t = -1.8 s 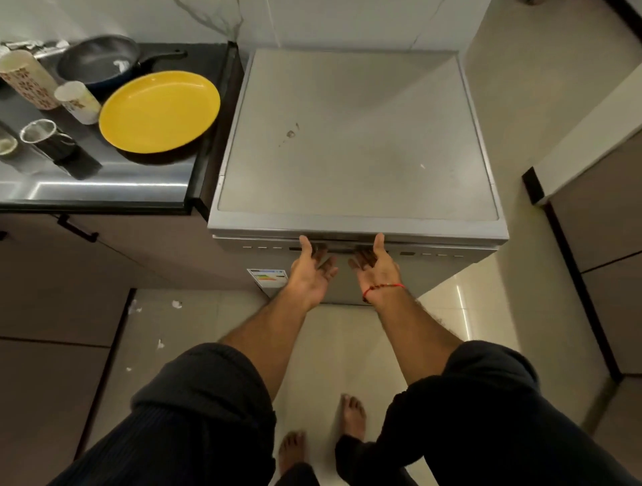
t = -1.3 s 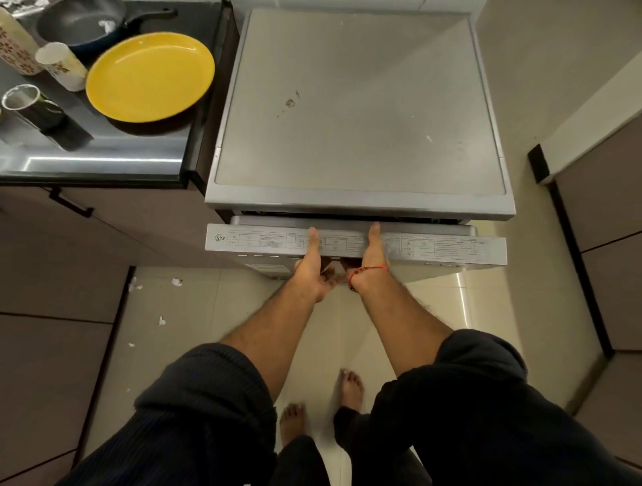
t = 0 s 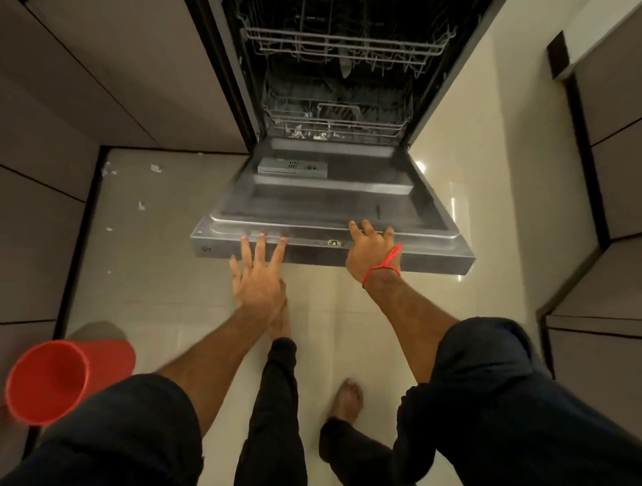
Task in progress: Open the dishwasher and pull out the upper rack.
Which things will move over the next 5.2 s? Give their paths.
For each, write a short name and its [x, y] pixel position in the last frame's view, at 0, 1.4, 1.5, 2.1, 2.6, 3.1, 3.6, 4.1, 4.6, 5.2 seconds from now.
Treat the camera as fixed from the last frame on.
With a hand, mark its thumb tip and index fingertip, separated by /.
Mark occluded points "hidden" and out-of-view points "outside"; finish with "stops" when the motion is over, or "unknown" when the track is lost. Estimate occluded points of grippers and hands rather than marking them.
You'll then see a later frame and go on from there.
silver dishwasher door: [333, 195] [327, 221] [325, 228] stops
grey wire upper rack: [346, 25] [346, 25] [346, 25] [346, 25] [349, 15] [348, 45] [345, 85] [342, 109] [341, 119] [341, 122]
left hand: [276, 280]/[279, 235] [298, 296]/[298, 282] [301, 267]/[300, 252] [274, 38]/[283, 63] [297, 37]/[289, 50] [295, 79]/[298, 90] [290, 140]/[285, 151] [289, 186]/[285, 190] [289, 209]/[282, 212] [292, 213]/[287, 215]
right hand: [355, 250]/[355, 220] [345, 303]/[342, 278] [344, 275]/[348, 252] [372, 34]/[363, 58] [381, 34]/[384, 59] [382, 80]/[394, 92] [388, 145]/[405, 154] [391, 190]/[407, 195] [391, 211]/[409, 210] [390, 213]/[411, 213]

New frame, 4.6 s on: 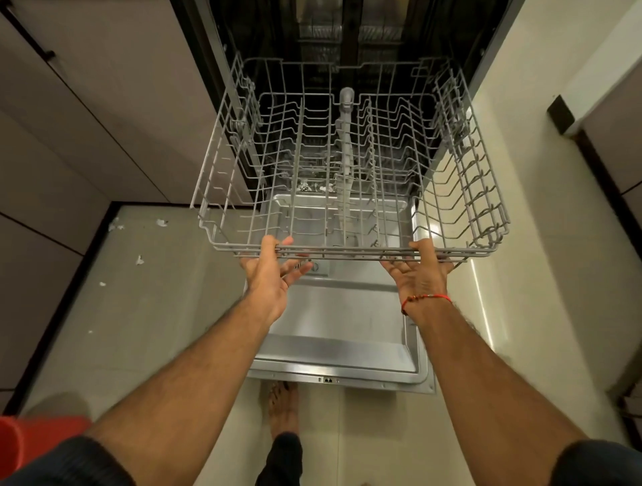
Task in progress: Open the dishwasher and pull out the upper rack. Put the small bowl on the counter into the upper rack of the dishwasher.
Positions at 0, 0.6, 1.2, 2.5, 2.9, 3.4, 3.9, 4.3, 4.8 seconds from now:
small white bowl with dark pattern: hidden hidden hidden outside outside outside outside outside [417, 177]
left hand: [282, 243]/[276, 249] [285, 247]/[281, 254] [233, 254]/[188, 270] unknown
right hand: [405, 244]/[428, 245] [405, 246]/[431, 249] [398, 295]/[409, 294] unknown

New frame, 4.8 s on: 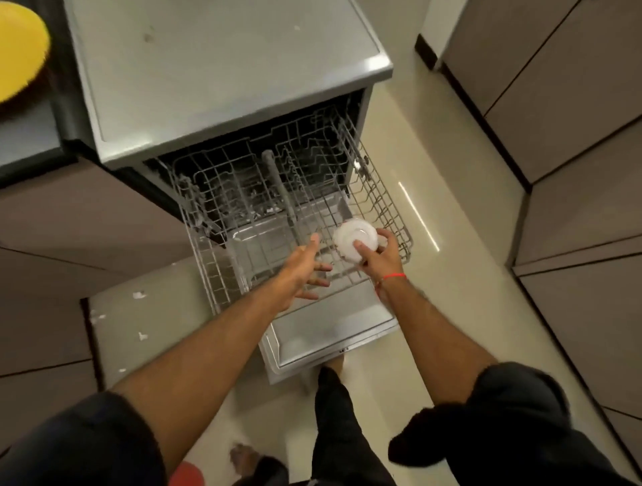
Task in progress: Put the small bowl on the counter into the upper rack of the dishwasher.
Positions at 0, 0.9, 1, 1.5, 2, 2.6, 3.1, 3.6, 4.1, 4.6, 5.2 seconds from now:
small white bowl with dark pattern: [355, 240] [352, 252] stops
small white bowl with red flowers: outside outside outside outside outside outside outside [310, 227] [338, 222] stops
left hand: [317, 233]/[322, 250] [236, 262]/[251, 268] [195, 279]/[213, 282] outside outside outside outside [274, 231]/[270, 226] [294, 231]/[293, 226] [260, 233]/[263, 227] outside
right hand: [354, 247]/[372, 235] [337, 262]/[339, 241] [297, 265]/[296, 247] outside outside outside outside [307, 235]/[321, 221] [332, 221]/[348, 216] [334, 211]/[340, 204] [12, 287]/outside

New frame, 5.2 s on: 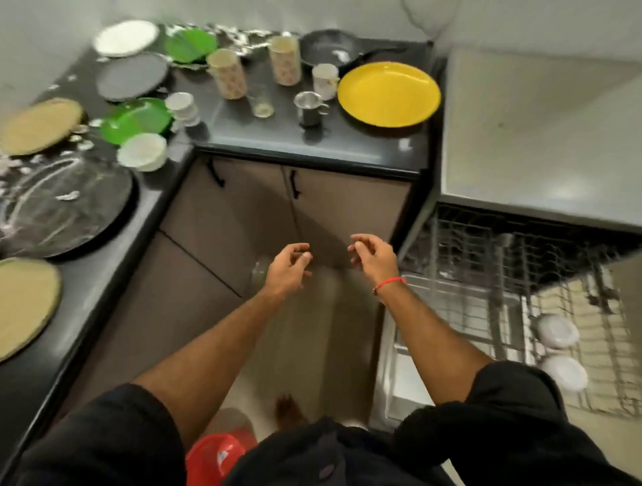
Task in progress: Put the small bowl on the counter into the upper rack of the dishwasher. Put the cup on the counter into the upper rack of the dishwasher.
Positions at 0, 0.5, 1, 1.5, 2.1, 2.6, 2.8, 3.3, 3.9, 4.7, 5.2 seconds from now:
white scalloped bowl: [142, 152] [142, 152] [142, 152] [152, 142] [219, 209] [353, 276] [442, 305] [605, 315] [549, 294] stops
left hand: [306, 256]/[308, 249] [151, 216]/[150, 209] [161, 162]/[112, 142] [161, 130]/[123, 125] [186, 182]/[237, 210] [340, 240]/[370, 285] [441, 269]/[446, 314] [570, 292]/[560, 309] [535, 294]/[535, 308] [419, 298]/[419, 294] [226, 277]/[226, 265]
right hand: [359, 246]/[350, 242] [201, 197]/[192, 189] [182, 154]/[173, 139] [186, 145]/[181, 119] [219, 217]/[231, 188] [364, 284]/[374, 267] [461, 320]/[466, 304] [621, 311]/[630, 316] [555, 284]/[565, 291] [473, 304]/[464, 296] [272, 258]/[261, 247]

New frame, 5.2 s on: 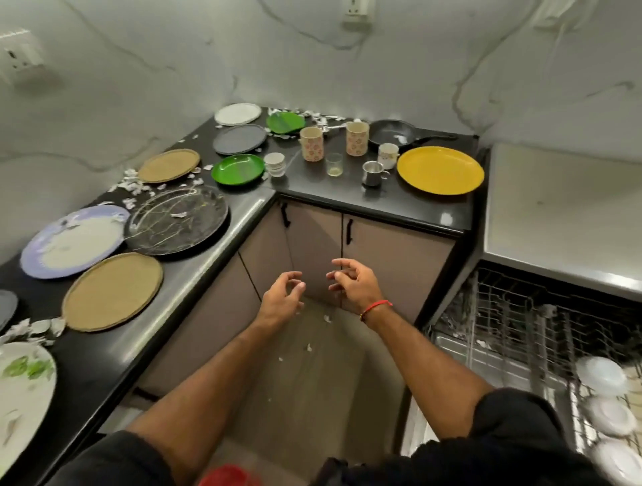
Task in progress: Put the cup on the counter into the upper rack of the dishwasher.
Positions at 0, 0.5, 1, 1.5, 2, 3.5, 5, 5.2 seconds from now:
small white cup with patterned bands: [275, 164] [275, 164] [275, 164] [277, 163] [347, 181] [521, 392] [525, 392] [519, 390]
left hand: [302, 285]/[301, 277] [279, 234]/[276, 225] [283, 184]/[273, 176] [285, 166]/[269, 152] [347, 178]/[347, 162] [489, 353]/[499, 331] [485, 336]/[493, 333] [478, 329]/[489, 319]
right hand: [339, 276]/[332, 266] [310, 221]/[306, 212] [310, 177]/[307, 170] [311, 170]/[309, 166] [358, 177]/[345, 183] [528, 390]/[543, 398] [536, 406]/[547, 392] [525, 383]/[528, 366]

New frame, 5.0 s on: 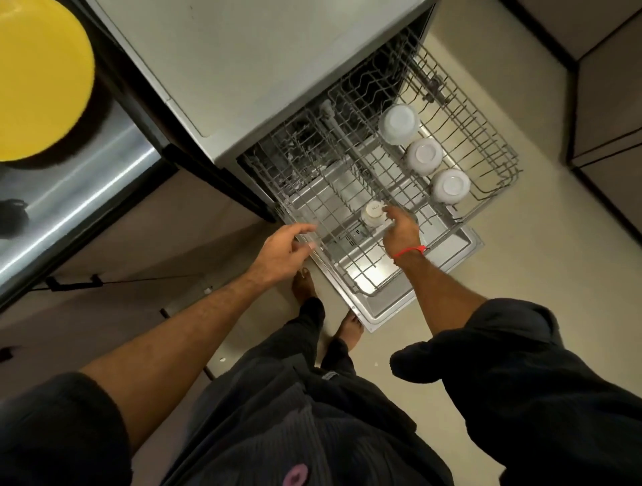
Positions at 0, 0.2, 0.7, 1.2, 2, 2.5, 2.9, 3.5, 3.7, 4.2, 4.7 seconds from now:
small clear glass: outside outside outside outside outside [132, 221] [361, 178] [357, 192] [354, 193] [330, 182] [330, 182]
left hand: [312, 245]/[314, 227] [301, 256]/[299, 229] [175, 313]/[145, 284] outside outside [132, 224]/[133, 181] [318, 198]/[314, 182] [311, 206]/[309, 202] [303, 211]/[303, 206] [274, 214]/[271, 201] [50, 232]/[20, 226]
right hand: [391, 235]/[387, 211] [372, 239]/[361, 219] [213, 272]/[192, 252] outside outside [161, 207]/[176, 201] [359, 192]/[368, 175] [359, 209]/[360, 185] [358, 213]/[356, 187] [342, 184]/[341, 172] [78, 210]/[72, 197]

